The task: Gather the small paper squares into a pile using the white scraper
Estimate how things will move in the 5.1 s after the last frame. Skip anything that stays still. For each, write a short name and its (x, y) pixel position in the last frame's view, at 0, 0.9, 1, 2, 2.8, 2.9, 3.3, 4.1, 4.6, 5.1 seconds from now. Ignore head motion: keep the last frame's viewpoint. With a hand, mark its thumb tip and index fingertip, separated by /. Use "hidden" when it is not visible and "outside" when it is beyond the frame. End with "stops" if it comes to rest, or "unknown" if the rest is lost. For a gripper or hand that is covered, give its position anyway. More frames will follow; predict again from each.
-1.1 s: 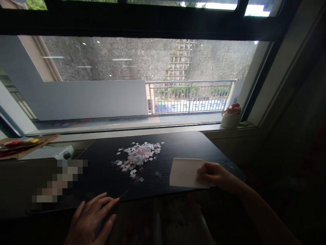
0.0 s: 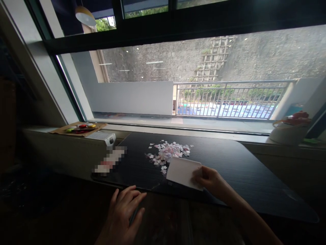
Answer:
white plastic scraper: (185, 174) (185, 181) (185, 176) (185, 178) (179, 181) (179, 183) (179, 180) (186, 176) (188, 173) (192, 170)
right hand: (193, 178)/(193, 176) (196, 186)/(192, 182) (194, 181)/(191, 178) (193, 182)/(192, 180) (188, 186)/(183, 182) (191, 188)/(186, 184) (190, 186)/(188, 184) (194, 179)/(191, 180) (197, 180)/(197, 181) (197, 178)/(198, 179)

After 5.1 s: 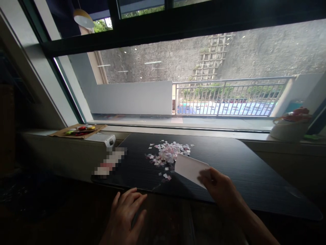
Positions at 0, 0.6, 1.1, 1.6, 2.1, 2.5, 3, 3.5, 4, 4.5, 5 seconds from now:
white plastic scraper: (192, 170) (194, 170) (199, 173) (204, 175) (205, 175) (204, 174) (200, 181) (207, 186) (188, 173) (192, 168) (193, 170)
left hand: (142, 210)/(147, 198) (145, 206)/(151, 195) (167, 181)/(173, 175) (171, 196)/(177, 188) (169, 195)/(176, 192) (172, 189)/(176, 193) (162, 184)/(170, 185) (148, 190)/(153, 184) (143, 195)/(148, 187) (143, 196)/(149, 190) (141, 198)/(146, 190)
right hand: (197, 177)/(198, 178) (200, 177)/(202, 179) (207, 180)/(209, 183) (211, 183)/(211, 183) (213, 181)/(210, 178) (213, 181)/(209, 178) (210, 188)/(207, 187) (218, 192)/(216, 191) (203, 179)/(200, 179) (202, 172)/(203, 174) (203, 171)/(205, 175)

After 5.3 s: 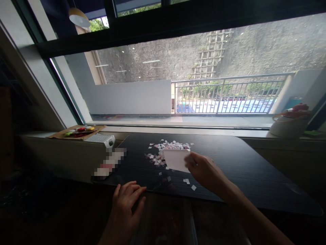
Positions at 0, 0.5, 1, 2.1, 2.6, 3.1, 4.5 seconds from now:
white plastic scraper: (178, 161) (204, 173) (214, 176) (222, 183) (187, 166) (178, 169) (179, 177)
right hand: (190, 163)/(188, 165) (216, 175)/(221, 179) (225, 179)/(223, 175) (235, 187)/(231, 184) (195, 171)/(196, 171) (186, 172)/(187, 172) (189, 181)/(185, 177)

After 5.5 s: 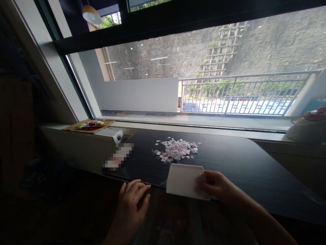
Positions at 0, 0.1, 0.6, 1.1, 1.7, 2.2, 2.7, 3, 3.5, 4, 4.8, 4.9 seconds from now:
white plastic scraper: (187, 181) (189, 179) (187, 179) (189, 194) (192, 167) (190, 164) (188, 163) (188, 165) (181, 166) (184, 170) (193, 175) (193, 171)
left hand: (146, 195)/(151, 188) (146, 195)/(151, 188) (146, 194)/(151, 188) (151, 161)/(154, 154) (151, 163)/(154, 158) (150, 162)/(152, 159) (150, 162)/(153, 159) stops
right hand: (198, 185)/(194, 183) (199, 185)/(195, 182) (197, 186)/(194, 184) (200, 197)/(198, 202) (202, 171)/(199, 171) (201, 168)/(195, 167) (199, 168)/(193, 169) (199, 170)/(194, 172) (193, 168)/(189, 172) (195, 172)/(195, 177) (204, 181)/(202, 181) (202, 178)/(201, 177)

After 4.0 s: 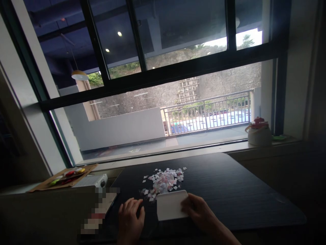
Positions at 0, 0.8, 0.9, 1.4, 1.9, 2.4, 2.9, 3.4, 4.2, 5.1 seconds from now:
white plastic scraper: (173, 206) (183, 209) (183, 203) (178, 210) (177, 221) (181, 212) (180, 217) (173, 192) (178, 192) (189, 200)
right hand: (183, 205)/(185, 210) (194, 213)/(193, 213) (192, 209)/(192, 208) (190, 213)/(189, 213) (189, 219)/(186, 219) (192, 213)/(191, 212) (190, 218)/(187, 217) (180, 197)/(179, 195) (187, 190)/(184, 190) (198, 200)/(195, 199)

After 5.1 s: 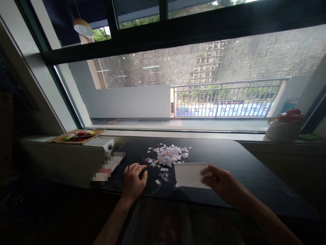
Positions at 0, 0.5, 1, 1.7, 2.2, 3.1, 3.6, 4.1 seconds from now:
white plastic scraper: (193, 176) (202, 174) (200, 174) (231, 189) (220, 180) (193, 178) (188, 180) (184, 182)
left hand: (145, 171)/(147, 168) (158, 188)/(164, 183) (150, 193)/(154, 186) (142, 204)/(145, 194) unknown
right hand: (203, 177)/(199, 176) (213, 178)/(210, 176) (215, 180)/(212, 178) (246, 195)/(240, 191) (233, 189)/(230, 186) (203, 180)/(203, 179) (198, 185)/(198, 184) (193, 188)/(191, 185)

